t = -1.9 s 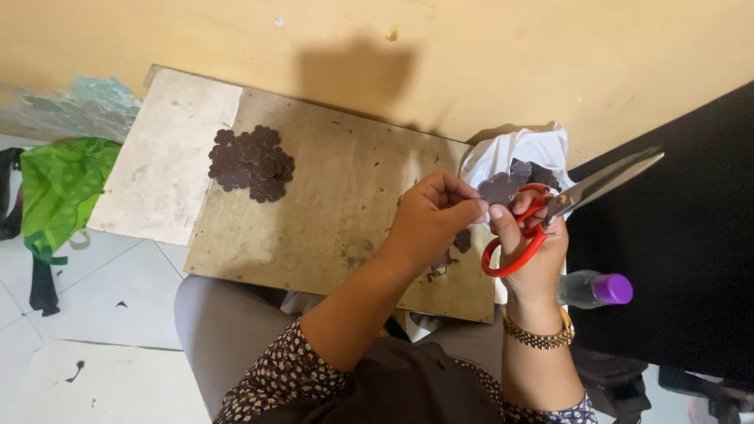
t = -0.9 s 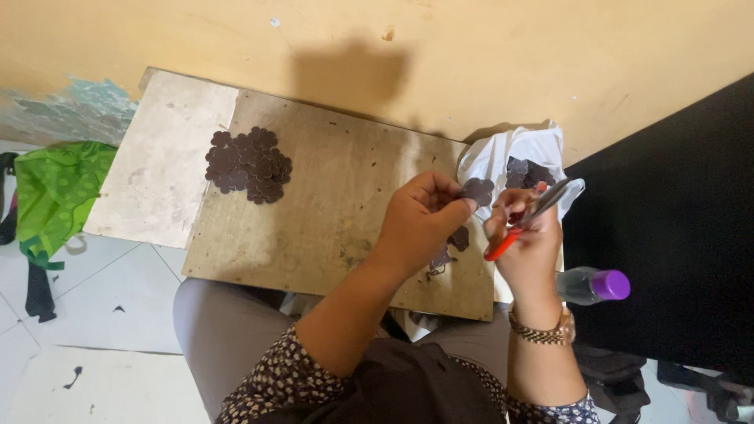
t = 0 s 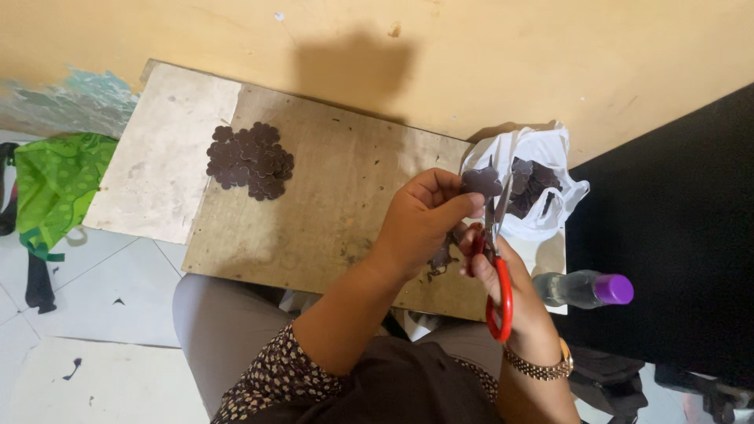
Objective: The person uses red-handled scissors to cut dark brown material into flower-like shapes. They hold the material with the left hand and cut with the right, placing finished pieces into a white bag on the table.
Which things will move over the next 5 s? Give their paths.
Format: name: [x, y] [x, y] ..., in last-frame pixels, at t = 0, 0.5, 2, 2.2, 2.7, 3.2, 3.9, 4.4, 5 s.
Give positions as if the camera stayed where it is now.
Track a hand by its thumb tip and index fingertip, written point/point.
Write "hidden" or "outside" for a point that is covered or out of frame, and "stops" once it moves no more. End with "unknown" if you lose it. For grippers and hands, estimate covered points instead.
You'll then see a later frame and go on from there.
red-handled scissors: [491, 243] [491, 245] [481, 247] [504, 240] [544, 217] [526, 222] [472, 236] stops
dark brown flower-shaped piece: [481, 184] [486, 190] [475, 195] [474, 190] [479, 198] [473, 199] [462, 186] [459, 190] [459, 192]
left hand: [473, 202]/[467, 191] [480, 205]/[469, 200] [467, 209]/[456, 209] [467, 202]/[457, 199] [469, 209]/[460, 207] [465, 208]/[468, 200] [461, 193]/[459, 187] [462, 195]/[448, 197] [462, 199]/[448, 203]
right hand: [481, 258]/[462, 242] [482, 260]/[457, 251] [477, 259]/[450, 253] [480, 244]/[471, 236] [480, 220]/[507, 220] [475, 223]/[498, 220] [450, 246]/[444, 232] [460, 243]/[436, 242] [458, 241]/[432, 239]

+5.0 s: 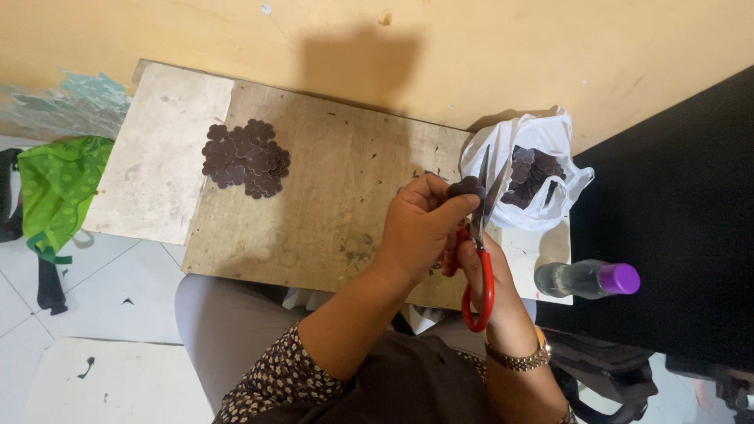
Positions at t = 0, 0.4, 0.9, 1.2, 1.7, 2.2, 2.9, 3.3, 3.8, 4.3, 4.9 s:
red-handled scissors: [477, 236] [475, 232] [469, 232] [471, 233] [484, 229] [484, 229] [481, 224] [464, 231] [445, 238] [449, 237] [440, 243]
dark brown flower-shaped piece: [467, 191] [464, 188] [455, 182] [453, 175] [465, 170] [471, 173] [471, 172] [455, 178] [436, 189] [440, 191] [425, 196]
left hand: [470, 197]/[455, 203] [468, 194]/[456, 198] [458, 189]/[448, 186] [455, 182]/[452, 179] [463, 183]/[456, 176] [476, 187]/[466, 180] [472, 183]/[462, 179] [454, 188]/[445, 184] [433, 199]/[427, 196] [439, 199]/[433, 196] [425, 204]/[418, 200]
right hand: [467, 243]/[440, 241] [472, 236]/[450, 252] [455, 244]/[440, 245] [448, 250]/[447, 246] [489, 241]/[454, 239] [485, 244]/[456, 247] [469, 235]/[457, 241] [450, 241]/[444, 248] [431, 253]/[421, 252] [434, 249]/[429, 250] [426, 256]/[424, 259]

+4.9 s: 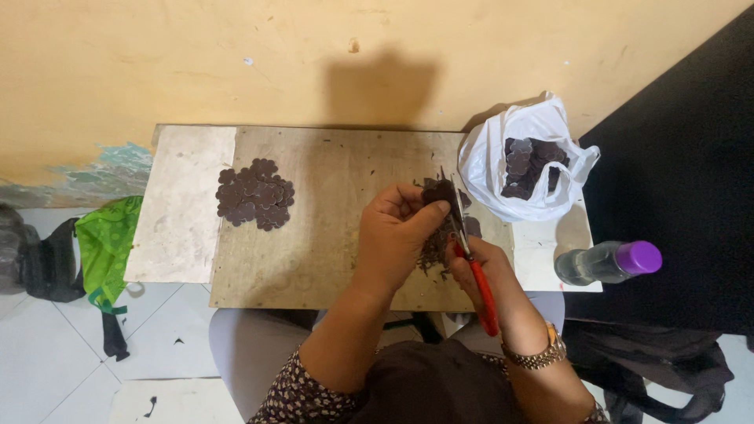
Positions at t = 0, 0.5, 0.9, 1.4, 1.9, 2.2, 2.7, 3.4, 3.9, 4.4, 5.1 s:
red-handled scissors: [464, 245] [452, 255] [445, 262] [437, 268] [436, 274] [436, 270] [436, 272] [435, 277] [432, 272] [422, 270] [418, 271]
dark brown flower-shaped piece: [438, 194] [422, 207] [416, 215] [415, 225] [413, 231] [413, 231] [415, 236] [419, 249] [415, 243] [399, 241] [395, 242]
left hand: [440, 204]/[431, 201] [425, 215]/[419, 211] [418, 224]/[410, 219] [417, 233]/[412, 227] [416, 241]/[413, 237] [418, 239]/[413, 231] [417, 244]/[414, 238] [420, 252]/[419, 250] [418, 247]/[416, 244] [400, 240]/[403, 237] [398, 241]/[399, 244]
right hand: [451, 261]/[450, 265] [435, 270]/[447, 276] [426, 287]/[435, 275] [427, 289]/[425, 282] [431, 301]/[420, 282] [430, 297]/[424, 282] [428, 300]/[419, 281] [434, 304]/[412, 283] [427, 293]/[417, 287] [415, 292]/[405, 283] [407, 285]/[407, 289]

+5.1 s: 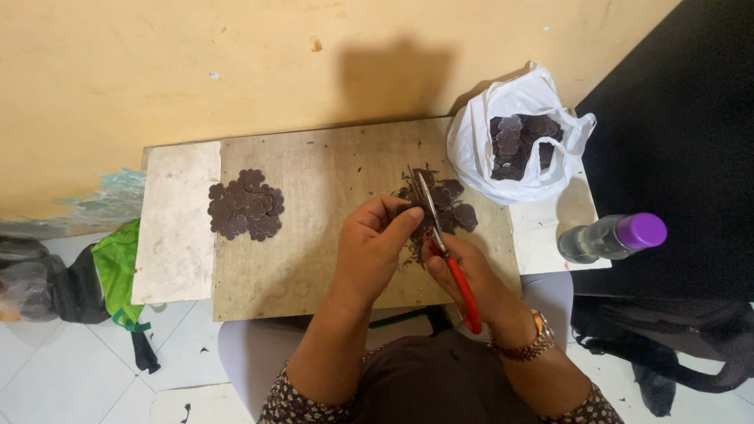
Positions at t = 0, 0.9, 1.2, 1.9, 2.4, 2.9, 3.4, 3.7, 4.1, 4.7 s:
red-handled scissors: [441, 245] [441, 245] [435, 249] [428, 258] [429, 258] [430, 258] [429, 256] [429, 257] [434, 261] [440, 266]
dark brown flower-shaped piece: [411, 214] [396, 205] [396, 207] [396, 216] [400, 212] [401, 212] [400, 210] [398, 210] [406, 217] [408, 225]
left hand: [414, 212]/[416, 215] [402, 211]/[408, 197] [402, 218]/[394, 187] [403, 229]/[379, 178] [405, 223]/[383, 181] [405, 225]/[383, 188] [405, 223]/[384, 190] [402, 218]/[391, 199] [409, 227]/[401, 223] [411, 232]/[408, 224]
right hand: [430, 260]/[430, 267] [429, 265]/[431, 266] [428, 272]/[427, 274] [423, 279]/[424, 284] [420, 283]/[417, 278] [418, 285]/[418, 279] [425, 280]/[422, 282] [420, 277]/[421, 280] [433, 282]/[417, 278] [444, 293]/[427, 288]

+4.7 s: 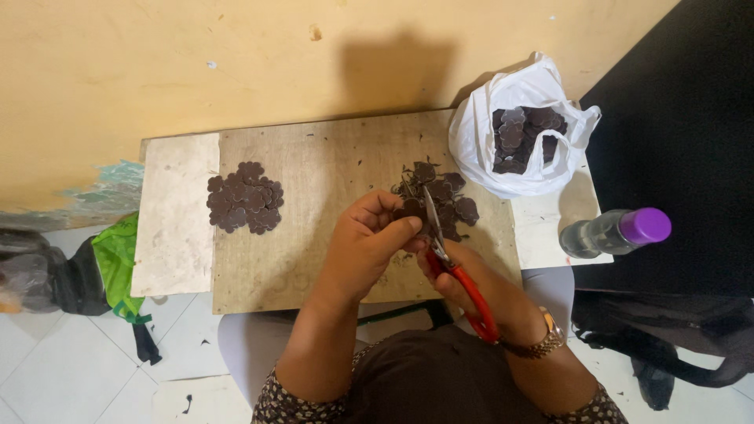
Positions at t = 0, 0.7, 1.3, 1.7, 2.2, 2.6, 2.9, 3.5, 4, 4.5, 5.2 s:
red-handled scissors: [442, 254] [440, 253] [443, 254] [447, 252] [444, 254] [442, 245] [470, 229] [483, 220] [452, 236] [427, 253] [430, 257]
dark brown flower-shaped piece: [410, 213] [408, 212] [415, 217] [425, 224] [426, 229] [423, 225] [418, 221] [428, 229] [399, 214] stops
left hand: [413, 220]/[410, 213] [411, 219]/[409, 214] [414, 220]/[414, 218] [423, 225]/[420, 217] [425, 227]/[421, 223] [416, 221]/[415, 216] [417, 228]/[414, 204] [427, 235]/[431, 224] [404, 217]/[406, 206] [398, 221]/[375, 177] [400, 223]/[380, 182]
right hand: [445, 280]/[429, 276] [436, 279]/[431, 274] [446, 280]/[427, 274] [446, 278]/[427, 268] [434, 275]/[421, 258] [435, 265]/[429, 267] [445, 251]/[436, 246] [445, 240]/[442, 238] [419, 258]/[424, 261] [411, 285]/[413, 273] [432, 288]/[418, 280]

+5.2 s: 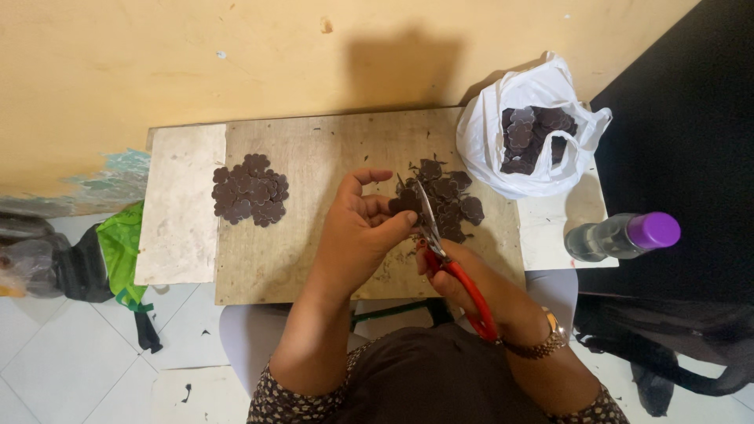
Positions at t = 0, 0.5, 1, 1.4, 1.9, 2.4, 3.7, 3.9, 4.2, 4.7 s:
red-handled scissors: [437, 250] [436, 248] [438, 249] [443, 251] [450, 244] [449, 240] stops
dark brown flower-shaped piece: [405, 205] [402, 205] [400, 205] [413, 212] [430, 217] [429, 214] [411, 210] [410, 209] [409, 208] [400, 205]
left hand: [408, 214]/[390, 174] [406, 213]/[386, 179] [403, 211]/[393, 193] [415, 216]/[409, 211] [429, 222]/[427, 220] [430, 216]/[428, 212] [413, 207]/[415, 207] [413, 207]/[415, 207] [411, 207]/[413, 207] [407, 207]/[409, 204]
right hand: [438, 279]/[424, 272] [435, 280]/[433, 278] [429, 281]/[437, 276] [447, 282]/[423, 268] [454, 273]/[432, 265] [445, 265]/[437, 265] [434, 260]/[438, 267] [434, 260]/[441, 268] [435, 258]/[440, 268] [440, 252]/[444, 268]

